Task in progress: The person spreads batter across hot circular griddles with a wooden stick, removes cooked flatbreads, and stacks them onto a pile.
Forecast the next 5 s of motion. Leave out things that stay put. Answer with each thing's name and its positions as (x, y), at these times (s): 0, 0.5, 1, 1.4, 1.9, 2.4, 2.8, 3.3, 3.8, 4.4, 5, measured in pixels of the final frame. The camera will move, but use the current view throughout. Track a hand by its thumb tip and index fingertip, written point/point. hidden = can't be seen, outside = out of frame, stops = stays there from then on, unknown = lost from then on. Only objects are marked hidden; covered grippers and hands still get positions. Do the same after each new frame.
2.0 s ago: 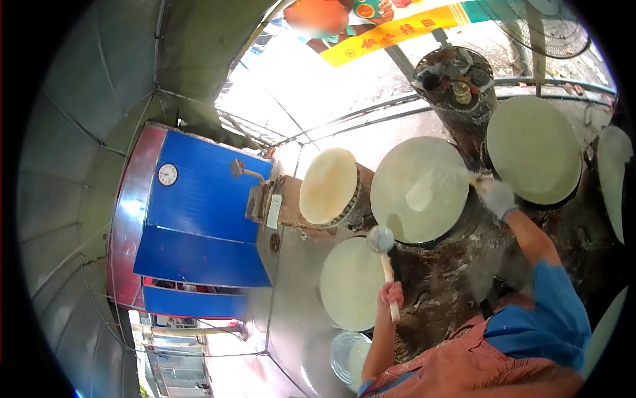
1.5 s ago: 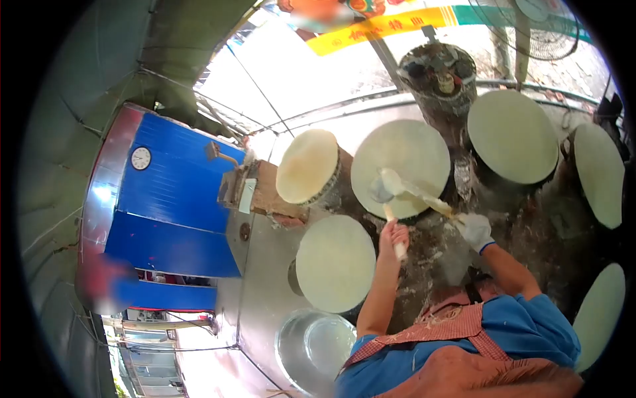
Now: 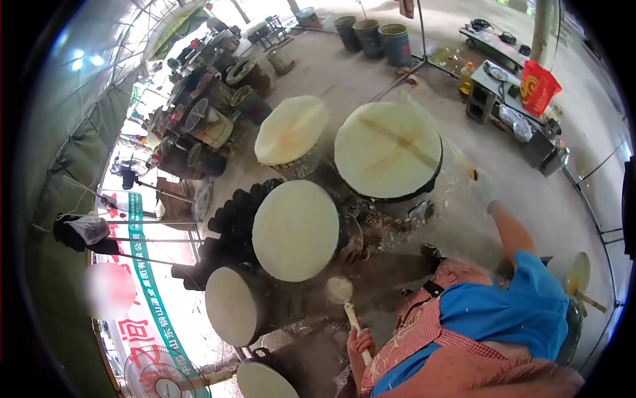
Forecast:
metal ladle with wooden handle: (349, 308) (382, 295) (405, 302) (392, 324) (392, 322) (389, 301) (400, 315) (500, 344) (554, 319) (556, 337) hidden
long flat wooden spreading stick: (447, 144) (433, 193) (441, 186) (354, 179) (234, 53) (313, 84) (297, 90) (349, 331) (542, 341) (541, 329) hidden
large round browned flatbread: (388, 149) (389, 142) (386, 141) (350, 147) (270, 105) (288, 129) (285, 135) stops
left hand: (353, 328)/(361, 322) (394, 314)/(396, 298) (421, 317)/(420, 301) (410, 337)/(409, 324) (405, 322)/(402, 312) (390, 295)/(387, 287) (411, 313)/(407, 304) (512, 327)/(509, 323) (552, 316)/(555, 312) (556, 333)/(562, 325) unknown
right hand: (468, 177)/(473, 175) (447, 150)/(436, 147) (425, 136)/(423, 134) (362, 106)/(356, 106) (268, 57)/(270, 58) (315, 106)/(317, 110) (324, 109)/(329, 108) (361, 284)/(360, 283) (525, 350)/(521, 351) (540, 312)/(531, 312) unknown

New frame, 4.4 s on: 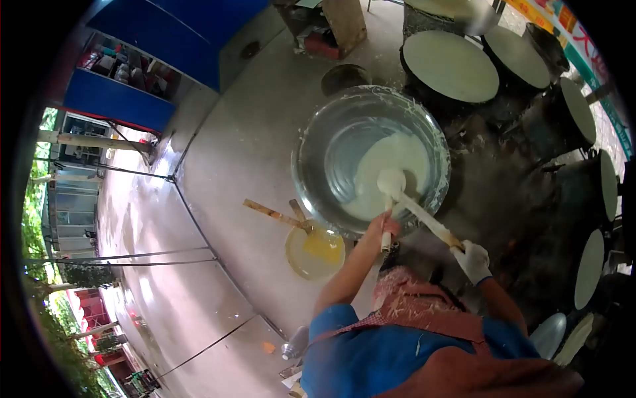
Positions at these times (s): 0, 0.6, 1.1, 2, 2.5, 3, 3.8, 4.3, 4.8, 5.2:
metal ladle with wooden handle: (389, 202) (128, 21) (508, 164) (547, 364) (577, 355) hidden (590, 319) hidden hidden hidden
long flat wooden spreading stick: (427, 219) (465, 8) (526, 216) (528, 385) (522, 388) (546, 357) (534, 375) (545, 372) (544, 357) (546, 346)
left hand: (390, 208)/(384, 219) (204, 194)/(219, 169) (462, 215)/(459, 222) (543, 359)/(548, 354) (568, 348)/(575, 349) unknown
right hand: (453, 248)/(463, 248) (545, 172)/(556, 157) (517, 294)/(516, 290) (498, 391)/(499, 392) (513, 380)/(511, 378) (530, 362)/(527, 362) (519, 384)/(517, 381) (523, 385)/(519, 385) (519, 380)/(516, 380) (518, 375)/(516, 375)

